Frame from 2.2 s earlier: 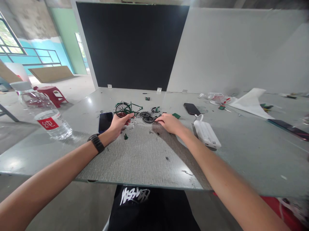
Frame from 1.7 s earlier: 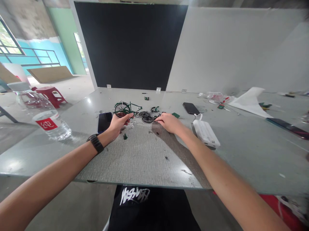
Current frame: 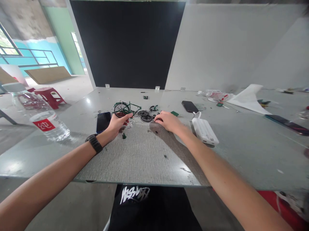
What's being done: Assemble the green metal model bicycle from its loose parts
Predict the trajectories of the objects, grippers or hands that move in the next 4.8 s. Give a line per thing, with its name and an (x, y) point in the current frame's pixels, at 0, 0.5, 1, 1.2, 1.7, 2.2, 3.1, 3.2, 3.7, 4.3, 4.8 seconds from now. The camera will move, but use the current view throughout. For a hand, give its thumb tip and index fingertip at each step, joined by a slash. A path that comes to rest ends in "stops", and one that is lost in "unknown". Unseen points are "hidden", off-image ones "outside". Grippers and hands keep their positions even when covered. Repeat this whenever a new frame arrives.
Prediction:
green model bicycle frame with rear wheel: (126, 109) (126, 109) (127, 109) (128, 110) (131, 113) (133, 114) stops
small dark bicycle pedal piece: (157, 119) (158, 119) (157, 120) (156, 120) (146, 119) (141, 119) (143, 120) (143, 120) (143, 119) (142, 117) (143, 117)
left hand: (133, 113)/(128, 119) (134, 114)/(129, 119) (134, 113)/(131, 118) (133, 114)/(132, 118) (135, 118)/(132, 124) (137, 120)/(133, 125) (139, 124)/(134, 125) (140, 124)/(136, 124) (140, 122)/(139, 122) (139, 119)/(138, 120) (139, 120)/(138, 120)
right hand: (156, 119)/(155, 122) (156, 120)/(157, 123) (154, 120)/(155, 123) (153, 120)/(154, 122) (144, 119)/(142, 120) (143, 120)/(142, 120) (146, 119)/(144, 120) (146, 119)/(144, 120) (146, 119)/(143, 119) (149, 120)/(140, 116) (148, 120)/(140, 116)

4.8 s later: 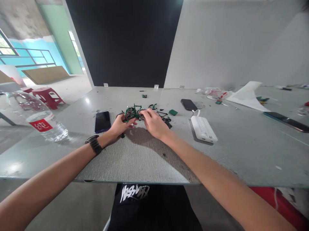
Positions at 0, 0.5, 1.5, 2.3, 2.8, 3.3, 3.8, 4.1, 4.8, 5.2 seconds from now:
left hand: (137, 118)/(136, 119) (137, 119)/(136, 120) (137, 120)/(136, 122) (138, 116)/(136, 119) (137, 118)/(138, 118) (137, 117)/(136, 118) (135, 116)/(132, 112) (136, 115)/(134, 113) (138, 118)/(140, 117) (137, 117)/(134, 117)

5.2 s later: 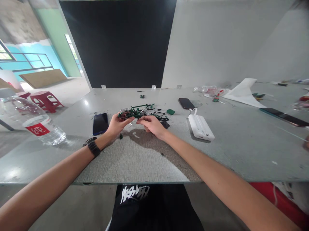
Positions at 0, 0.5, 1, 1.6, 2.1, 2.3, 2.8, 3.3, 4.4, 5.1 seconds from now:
green model bicycle frame with rear wheel: (132, 114) (132, 112) (131, 112) (131, 113) (132, 115) (133, 116) (133, 117) (135, 119) (137, 120) (137, 120)
right hand: (137, 120)/(138, 124) (139, 118)/(137, 122) (141, 114)/(142, 121) (141, 113)/(143, 119) (139, 116)/(145, 119) (137, 120)/(143, 121) (140, 117)/(144, 119) (142, 115)/(144, 118) (145, 112)/(146, 115) (141, 115)/(143, 120)

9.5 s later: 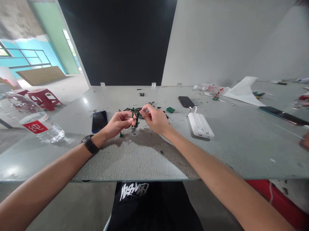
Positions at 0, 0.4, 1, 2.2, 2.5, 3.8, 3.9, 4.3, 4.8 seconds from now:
right hand: (140, 112)/(143, 113) (140, 115)/(144, 119) (141, 115)/(144, 118) (140, 115)/(139, 116) (139, 117)/(140, 116) (137, 117)/(143, 118) (137, 117)/(143, 119) (138, 119)/(140, 113) (141, 113)/(142, 115)

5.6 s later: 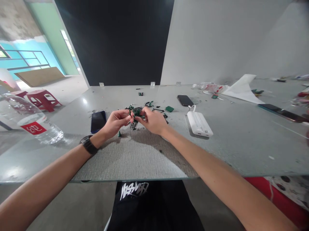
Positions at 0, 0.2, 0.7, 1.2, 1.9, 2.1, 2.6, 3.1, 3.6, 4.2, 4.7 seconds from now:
right hand: (135, 118)/(141, 116) (136, 118)/(141, 118) (138, 117)/(137, 111) (141, 111)/(143, 115) (136, 119)/(141, 113) (135, 120)/(141, 115) (137, 119)/(140, 114) (138, 114)/(140, 115) (138, 117)/(141, 112) (137, 119)/(142, 112) (136, 120)/(139, 109)

